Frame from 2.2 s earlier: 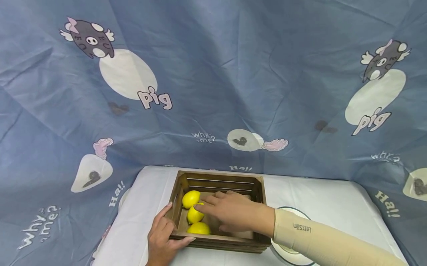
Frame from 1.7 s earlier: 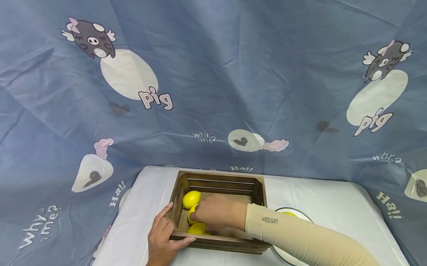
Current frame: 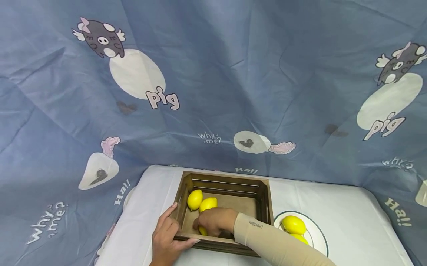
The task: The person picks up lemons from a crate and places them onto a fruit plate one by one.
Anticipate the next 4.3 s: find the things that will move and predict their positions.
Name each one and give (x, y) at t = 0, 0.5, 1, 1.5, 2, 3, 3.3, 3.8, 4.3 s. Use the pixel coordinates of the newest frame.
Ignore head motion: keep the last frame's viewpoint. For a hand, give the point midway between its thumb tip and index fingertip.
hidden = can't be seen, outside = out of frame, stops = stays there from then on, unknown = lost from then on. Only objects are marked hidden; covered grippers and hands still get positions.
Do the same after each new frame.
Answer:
yellow lemon: (204, 230) (206, 229) (203, 217) (205, 207) (205, 203) (209, 215) (207, 214) (207, 214) (205, 220)
right hand: (198, 233) (198, 230) (196, 222) (197, 209) (197, 205) (196, 211) (193, 211) (194, 211) (192, 214)

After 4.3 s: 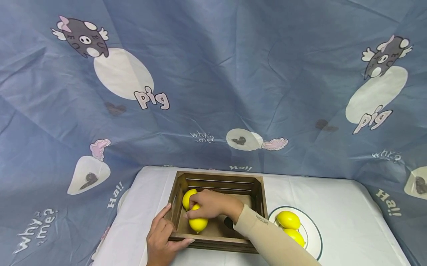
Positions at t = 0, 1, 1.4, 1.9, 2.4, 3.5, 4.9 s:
yellow lemon: (198, 220) (198, 223) (198, 224) (196, 218) (194, 219) (197, 215) (196, 208)
right hand: (186, 214) (186, 227) (187, 228) (185, 222) (185, 220) (188, 216) (186, 209)

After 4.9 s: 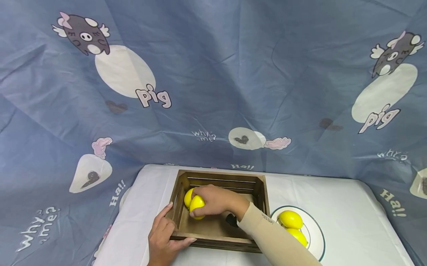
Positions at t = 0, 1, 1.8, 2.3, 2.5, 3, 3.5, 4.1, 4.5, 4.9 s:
yellow lemon: (197, 207) (212, 196) (270, 203) (288, 212) (287, 214) (283, 220) (280, 226) (281, 230) stops
right hand: (188, 208) (201, 197) (260, 203) (277, 210) (277, 211) (275, 217) (270, 221) (271, 218) (273, 205) (267, 196)

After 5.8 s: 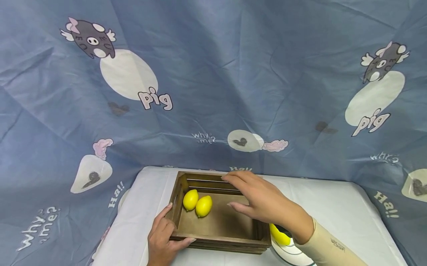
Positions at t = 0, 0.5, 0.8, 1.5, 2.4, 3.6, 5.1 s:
yellow lemon: (204, 206) (204, 206) (204, 206) (201, 209) (204, 223) stops
right hand: (221, 191) (201, 197) (193, 207) (197, 215) (201, 226) (201, 222) (201, 220)

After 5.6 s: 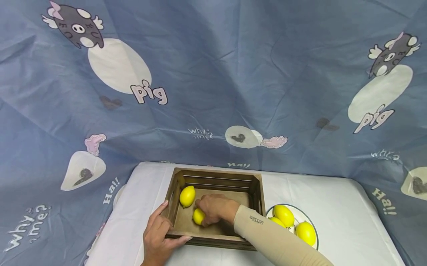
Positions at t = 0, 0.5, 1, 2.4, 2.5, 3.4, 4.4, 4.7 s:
yellow lemon: (199, 216) (199, 216) (200, 216) (192, 208) (191, 207) (189, 196) (188, 188) (188, 187)
right hand: (198, 218) (197, 217) (197, 217) (188, 208) (187, 207) (183, 195) (182, 188) (182, 187)

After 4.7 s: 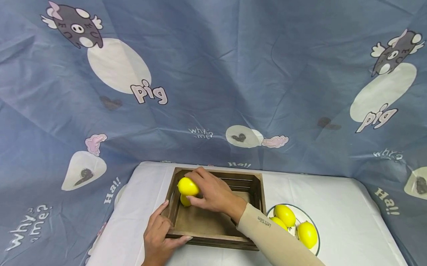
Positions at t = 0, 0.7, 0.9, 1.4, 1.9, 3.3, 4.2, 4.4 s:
yellow lemon: (188, 187) (187, 187) (189, 185) (203, 172) (247, 179) (298, 229) (296, 232) (295, 234)
right hand: (183, 187) (182, 187) (183, 185) (196, 174) (239, 179) (290, 227) (291, 233) (290, 234)

